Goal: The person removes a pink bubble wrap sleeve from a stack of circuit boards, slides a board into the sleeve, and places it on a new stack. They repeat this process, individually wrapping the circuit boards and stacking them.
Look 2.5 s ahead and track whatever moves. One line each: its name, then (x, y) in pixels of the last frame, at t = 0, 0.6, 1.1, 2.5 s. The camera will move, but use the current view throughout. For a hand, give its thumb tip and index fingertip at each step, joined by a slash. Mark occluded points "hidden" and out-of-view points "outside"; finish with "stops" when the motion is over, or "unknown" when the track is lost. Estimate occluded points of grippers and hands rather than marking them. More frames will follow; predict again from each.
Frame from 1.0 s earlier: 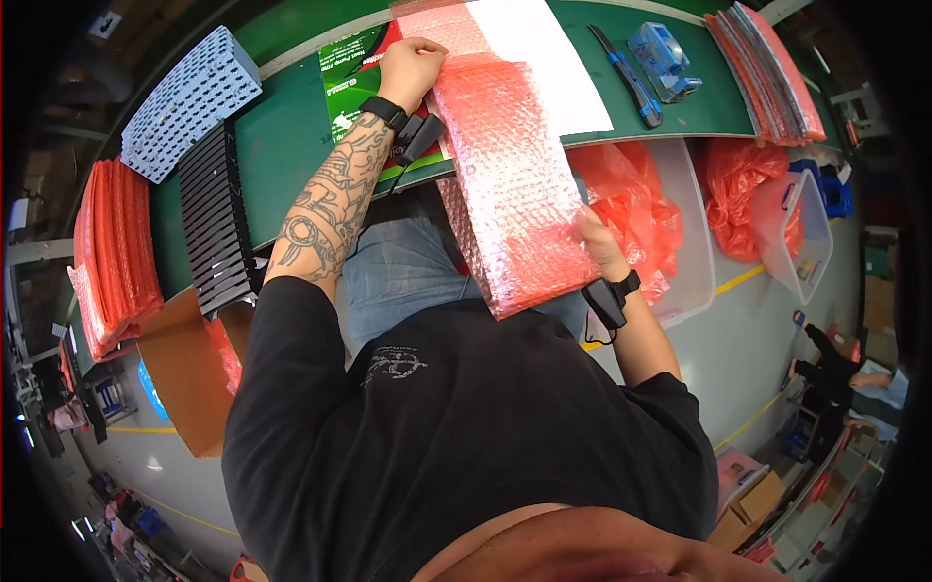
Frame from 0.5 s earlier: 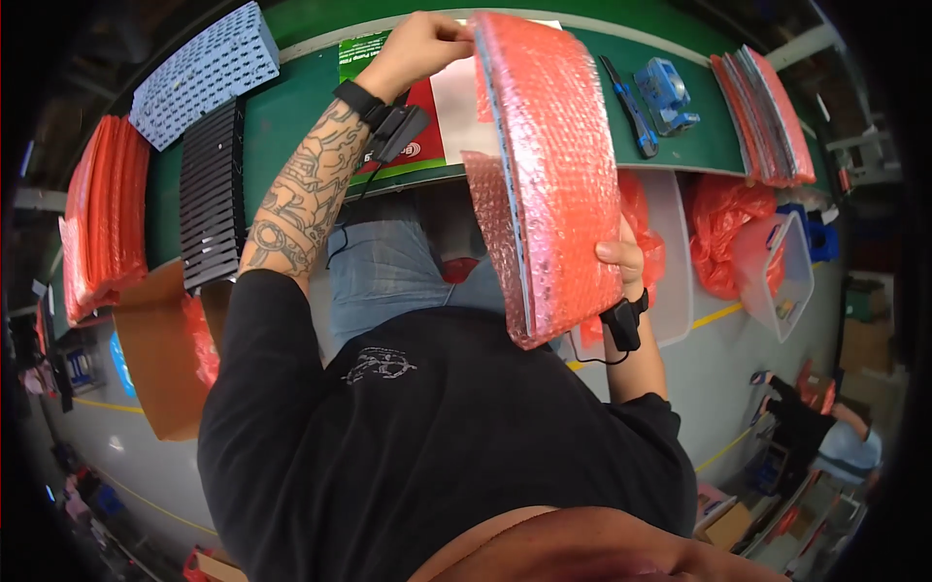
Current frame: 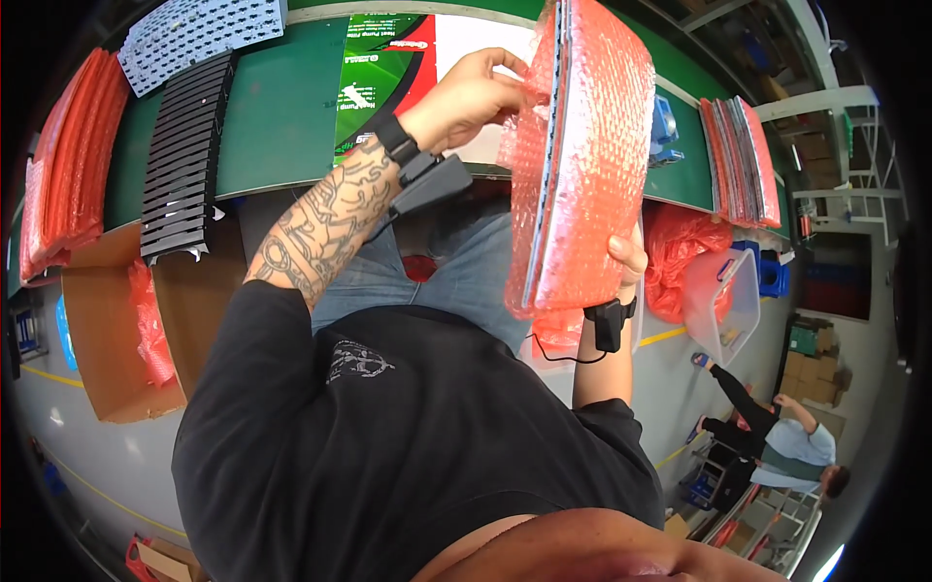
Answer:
pink bubble wrap sleeve with boards inside: (585, 157) (531, 148) (495, 132) (415, 71)
left hand: (529, 100)/(534, 82) (483, 121)/(505, 121) (484, 124)/(483, 112) (419, 61)/(409, 56)
right hand: (619, 238)/(597, 176) (553, 202)/(550, 163) (516, 175)/(522, 133) (440, 89)/(456, 71)

